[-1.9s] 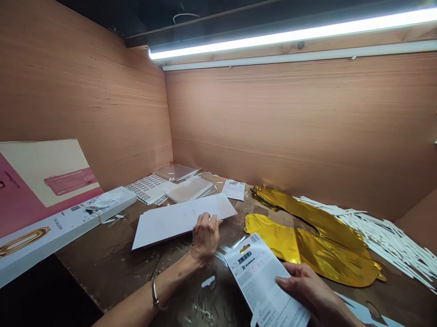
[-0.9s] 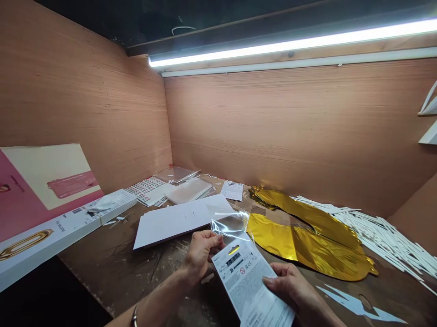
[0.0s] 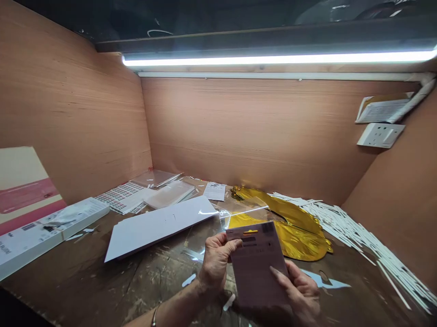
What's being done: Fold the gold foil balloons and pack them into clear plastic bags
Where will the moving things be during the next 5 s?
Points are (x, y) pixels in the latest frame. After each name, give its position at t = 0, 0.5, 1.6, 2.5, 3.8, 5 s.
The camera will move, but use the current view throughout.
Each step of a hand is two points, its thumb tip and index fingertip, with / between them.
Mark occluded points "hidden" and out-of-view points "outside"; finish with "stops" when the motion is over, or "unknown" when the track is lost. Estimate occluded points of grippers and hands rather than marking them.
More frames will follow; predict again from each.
white printed folding card: (258, 265) (280, 281) (268, 249) (265, 248) (260, 246) (259, 255)
clear plastic bag: (246, 223) (283, 269) (271, 257) (267, 255) (261, 249) (260, 263)
left hand: (244, 241)/(245, 235) (266, 279)/(271, 278) (266, 264)/(258, 240) (258, 272)/(263, 260) (265, 275)/(264, 269) (271, 262)/(268, 242)
right hand: (273, 267)/(268, 262) (299, 291)/(288, 277) (345, 251)/(352, 248) outside/(435, 301) (287, 271)/(290, 266) outside/(420, 323)

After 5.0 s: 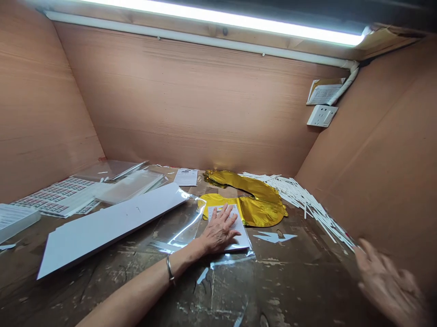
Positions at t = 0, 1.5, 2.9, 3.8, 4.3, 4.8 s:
white printed folding card: (229, 228) (228, 226) (229, 225) (188, 172) stops
clear plastic bag: (229, 234) (228, 228) (229, 225) (188, 172) stops
gold foil balloon: (253, 209) (253, 209) (253, 209) (253, 209) (253, 209) (242, 211)
left hand: (238, 232)/(236, 215) (223, 248)/(221, 257) (219, 240)/(225, 234) (183, 175)/(179, 171) (187, 173)/(183, 171) (259, 203)/(259, 194)
right hand: (337, 254)/(333, 247) (251, 247)/(250, 252) (244, 243)/(240, 245) (197, 178)/(196, 178) (212, 181)/(212, 176) (269, 198)/(268, 200)

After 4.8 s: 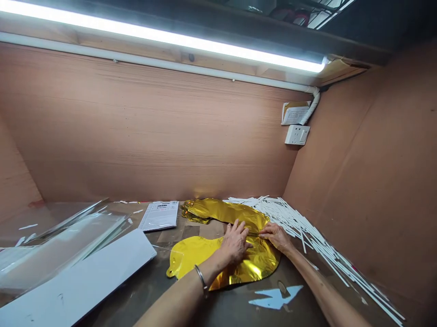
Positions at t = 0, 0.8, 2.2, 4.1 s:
gold foil balloon: (232, 256) (242, 254) (215, 225) (226, 308)
left hand: (251, 245)/(249, 231) (249, 226)/(250, 233) (208, 198)/(210, 200) unknown
right hand: (262, 233)/(260, 236) (264, 219)/(269, 220) (212, 167)/(216, 171) outside

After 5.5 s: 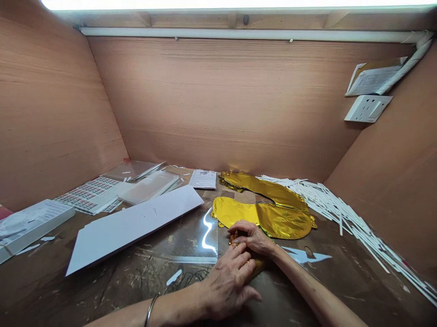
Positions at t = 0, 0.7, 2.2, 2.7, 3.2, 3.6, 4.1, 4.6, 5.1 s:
gold foil balloon: (250, 255) (259, 250) (260, 257) (253, 256) (245, 256) (248, 262) (245, 260) hidden hidden
white printed folding card: (133, 224) (133, 224) (133, 224) (135, 220) (128, 183) (216, 256) (223, 260) (249, 260) (250, 266)
left hand: (263, 298)/(261, 270) (251, 287)/(253, 265) (242, 256)/(246, 255) (148, 242)/(148, 218) (130, 201)/(138, 196) (203, 249)/(213, 239) (201, 219)/(198, 203) (255, 264)/(245, 235) (241, 248)/(236, 228)
right hand: (235, 234)/(230, 230) (258, 279)/(250, 275) (275, 269)/(266, 261) unknown

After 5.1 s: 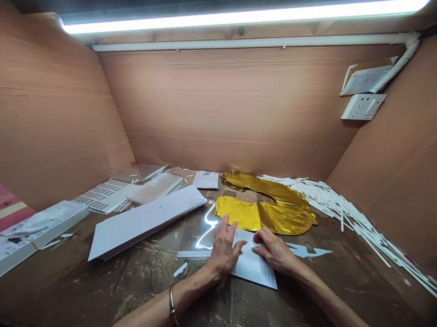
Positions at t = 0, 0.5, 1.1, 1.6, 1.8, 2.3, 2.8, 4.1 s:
white printed folding card: (251, 258) (247, 268) (251, 269) (223, 295) (223, 294) (224, 266) (232, 240) (231, 221)
clear plastic bag: (198, 233) (198, 233) (192, 240) (200, 237) (196, 235) (182, 231) (222, 200) (237, 232)
left hand: (243, 243)/(237, 225) (234, 232)/(231, 218) (199, 221)/(195, 226) (200, 225)/(194, 234) (198, 227)/(192, 235) (190, 226)/(187, 235) (225, 222)/(224, 222) (226, 220)/(223, 218)

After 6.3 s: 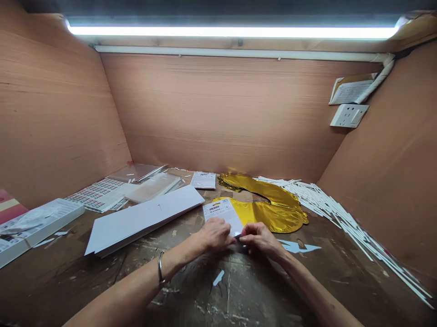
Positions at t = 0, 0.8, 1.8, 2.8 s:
clear plastic bag: (225, 223) (228, 230) (227, 230) (222, 213)
left hand: (236, 233)/(228, 230) (233, 228)/(230, 215) (229, 225)/(231, 215) (213, 230)/(213, 231)
right hand: (241, 237)/(242, 237) (256, 248)/(256, 252) unknown

